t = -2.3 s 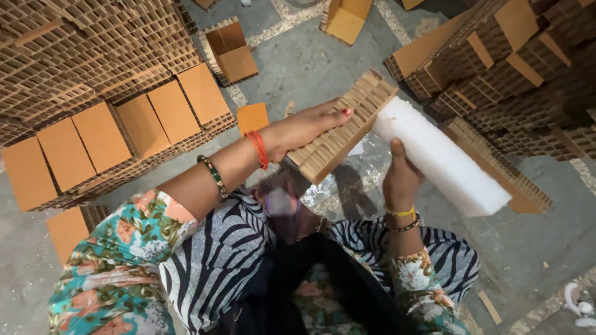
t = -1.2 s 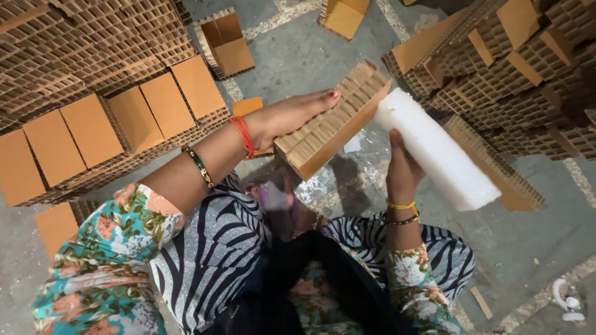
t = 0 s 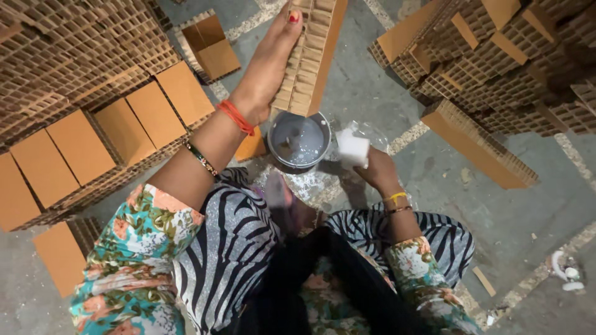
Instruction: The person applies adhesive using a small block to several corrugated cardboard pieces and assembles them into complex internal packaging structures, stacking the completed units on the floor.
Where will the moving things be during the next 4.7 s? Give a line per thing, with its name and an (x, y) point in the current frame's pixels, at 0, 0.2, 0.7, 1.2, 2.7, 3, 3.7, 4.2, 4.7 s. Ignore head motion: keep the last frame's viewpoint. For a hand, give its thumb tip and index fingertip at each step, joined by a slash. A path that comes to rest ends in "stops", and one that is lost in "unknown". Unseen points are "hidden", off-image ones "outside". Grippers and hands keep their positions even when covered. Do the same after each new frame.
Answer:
white foam block: (353, 149) (353, 152) (336, 145) stops
medium honeycomb cardboard block: (312, 51) (321, 52) (304, 34) (289, 39) (403, 114) (389, 134) (419, 118) (466, 65) (241, 35)
long honeycomb cardboard strip: (479, 146) (479, 146) (479, 140) (439, 148) (409, 166) (405, 166) (425, 151) (393, 105) (225, 137)
left hand: (294, 18)/outside (306, 20)/outside (277, 11)/outside (258, 18)/outside (385, 137)/(384, 127) (390, 120)/(388, 111) (404, 88)/(400, 79) (369, 138)/(340, 34) (205, 85)/(205, 57)
right hand: (351, 167)/(355, 151) (336, 166)/(343, 152) (426, 120)/(447, 107) (421, 145)/(431, 130) (399, 136)/(417, 109) (379, 158)/(401, 131) (410, 158)/(446, 143) (357, 189)/(366, 138) (346, 174)/(349, 155)

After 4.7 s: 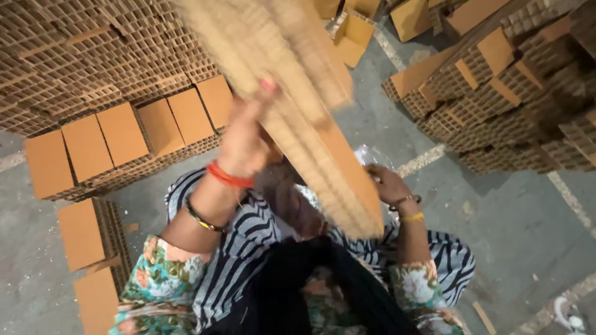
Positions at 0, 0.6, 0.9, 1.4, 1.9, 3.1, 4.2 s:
medium honeycomb cardboard block: (303, 51) (313, 19) (323, 9) outside (310, 25) (334, 179) (295, 164)
long honeycomb cardboard strip: (284, 126) (329, 78) (327, 41) (310, 57) (280, 62) (311, 242) (298, 228)
left hand: (270, 85)/(267, 67) (272, 21)/outside (261, 6)/outside (294, 1)/outside (298, 78)/(279, 36) (328, 230)/(249, 178) (298, 201)/(274, 170)
right hand: (362, 192)/(365, 175) (339, 207)/(353, 219) (344, 208)/(358, 225) (415, 126)/(417, 116) (319, 94)/(333, 13) (378, 245)/(349, 139) (323, 215)/(314, 164)

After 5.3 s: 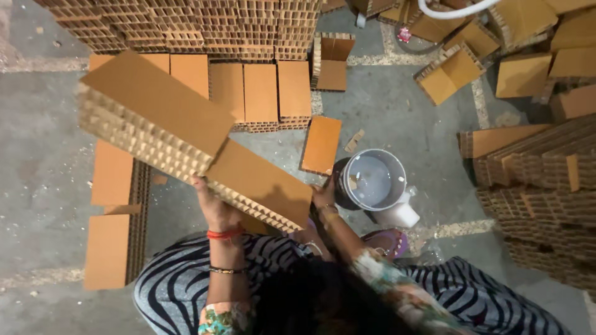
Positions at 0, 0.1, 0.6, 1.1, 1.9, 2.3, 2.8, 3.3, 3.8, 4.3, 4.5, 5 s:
medium honeycomb cardboard block: (158, 107) (147, 111) (165, 119) (196, 104) (227, 112) (220, 117) (220, 113) (219, 113) (195, 117) (232, 56) (238, 47) (182, 126)
long honeycomb cardboard strip: (210, 175) (201, 179) (218, 175) (233, 170) (239, 177) (234, 179) (230, 172) (231, 171) (264, 155) (297, 137) (301, 111) (152, 156)
small honeycomb cardboard block: (321, 145) (319, 145) (312, 166) (240, 259) (195, 328) (216, 313) (242, 283) (254, 269) (239, 252) (231, 241) (201, 259) outside
left hand: (193, 180)/(211, 158) (185, 181)/(205, 158) (191, 183)/(210, 160) (199, 186)/(219, 166) (215, 197)/(223, 174) (212, 204)/(222, 176) (212, 198)/(219, 173) (211, 198)/(224, 173) (199, 201)/(237, 175) (201, 265)/(229, 239) outside/(223, 307) outside
right hand: (308, 182)/(328, 170) (306, 173)/(324, 167) (333, 188)/(335, 180) (340, 225)/(341, 215) (309, 263)/(303, 226) (311, 266)/(304, 229) (312, 264)/(306, 226) (313, 269)/(307, 228) (304, 250)/(258, 260) (306, 252)/(269, 237) (278, 283)/(244, 252) outside/(96, 303)

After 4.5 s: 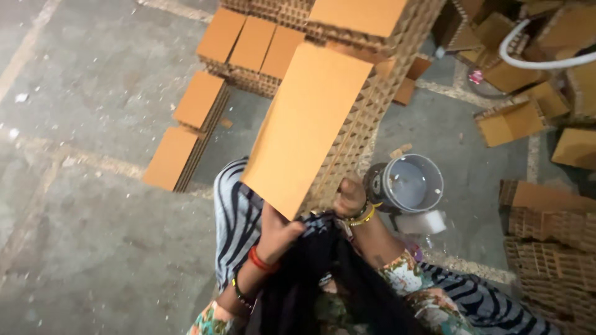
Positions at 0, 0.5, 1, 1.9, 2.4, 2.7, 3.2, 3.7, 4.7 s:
white foam block: (421, 222) (421, 222) (421, 222) (421, 222) (421, 222) (421, 222) (421, 222) (420, 199) (428, 164)
medium honeycomb cardboard block: (363, 17) (284, 70) (231, 106) (236, 94) (215, 90) (194, 86) stops
long honeycomb cardboard strip: (386, 88) (265, 75) (235, 149) (223, 143) (218, 140) (204, 133) (202, 123) stops
small honeycomb cardboard block: (309, 128) (168, 96) (193, 175) (209, 151) (194, 149) (177, 146) (169, 139) stops
assembled notched cardboard unit: (188, 129) (188, 129) (188, 129) (189, 114) (173, 111) (154, 110) (151, 106) stops
left hand: (301, 217)/(294, 186) (212, 190)/(193, 164) (200, 217)/(168, 203) (211, 175)/(178, 168) (202, 172)/(166, 168) (191, 167)/(152, 164) (178, 199)/(164, 198) (370, 72)/(374, 62) (380, 102)/(373, 77)
right hand: (343, 184)/(320, 159) (266, 183)/(272, 94) (432, 163)/(451, 138) (414, 181)/(412, 170) (412, 180)/(410, 173) (412, 179)/(409, 171) (445, 193)/(455, 178) (417, 208)/(433, 203) (419, 176)/(436, 167)

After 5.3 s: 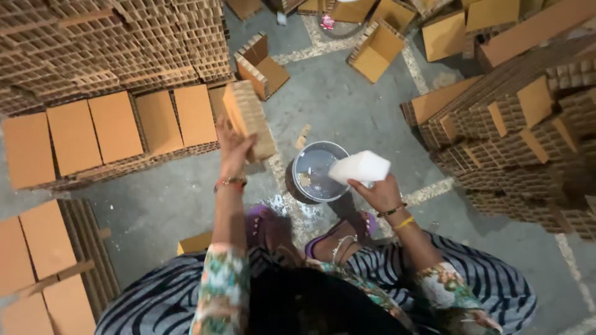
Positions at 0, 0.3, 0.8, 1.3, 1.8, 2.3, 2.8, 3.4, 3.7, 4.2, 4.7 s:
white foam block: (359, 167) (359, 177) (379, 204) (402, 200) (380, 248) (422, 204) (410, 201) (401, 237) (410, 228) (425, 202) (404, 234)
small honeycomb cardboard block: (249, 121) (265, 172) (326, 186) (335, 204) (319, 190) (346, 216) (330, 200) (322, 192) (328, 197) (346, 211) (324, 195)
left hand: (258, 141)/(228, 118) (244, 193)/(258, 175) (300, 193)/(318, 185) (319, 212)/(328, 194) (301, 199)/(317, 191) (331, 220)/(336, 203) (306, 206)/(320, 206) (293, 204)/(308, 204) (302, 229)/(312, 220) (334, 229)/(346, 225) (298, 212)/(313, 212)
right hand: (350, 184)/(356, 171) (357, 190)/(371, 174) (351, 211)/(359, 195) (358, 207)/(365, 192) (347, 248)/(348, 227) (371, 194)/(385, 177) (366, 207)/(376, 187) (364, 248)/(360, 221) (369, 224)/(369, 203) (369, 209)/(375, 191) (368, 226)/(372, 205)

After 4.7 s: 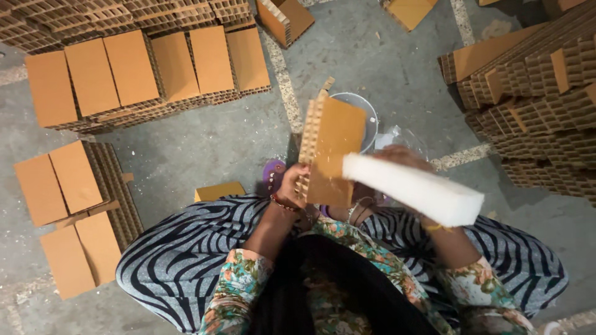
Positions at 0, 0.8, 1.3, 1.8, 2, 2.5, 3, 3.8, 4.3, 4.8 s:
white foam block: (413, 188) (409, 120) (354, 134) (364, 121) (362, 118) (433, 109) (406, 147) (406, 195) (437, 146) (441, 143)
small honeycomb cardboard block: (332, 152) (274, 117) stops
small honeycomb cardboard block: (211, 60) (211, 60) (212, 41) (225, 51) (220, 53) (280, 79) (346, 137) (356, 138) (369, 160) (365, 142)
left hand: (304, 167)/(319, 168) (255, 135)/(261, 132) (242, 74)/(210, 55) (252, 93)/(211, 61) (250, 88)/(210, 63) (248, 113)/(274, 99) (319, 157)/(329, 154) (332, 162)/(350, 162) (342, 172)/(352, 173) (331, 160)/(345, 158)
right hand: (376, 180)/(381, 159) (382, 140)/(388, 124) (362, 144)/(365, 127) (361, 136)/(367, 122) (362, 135)/(373, 116) (415, 129)/(420, 116) (370, 162)/(378, 143) (377, 194)/(370, 177) (388, 142)/(400, 125) (393, 151)/(397, 135)

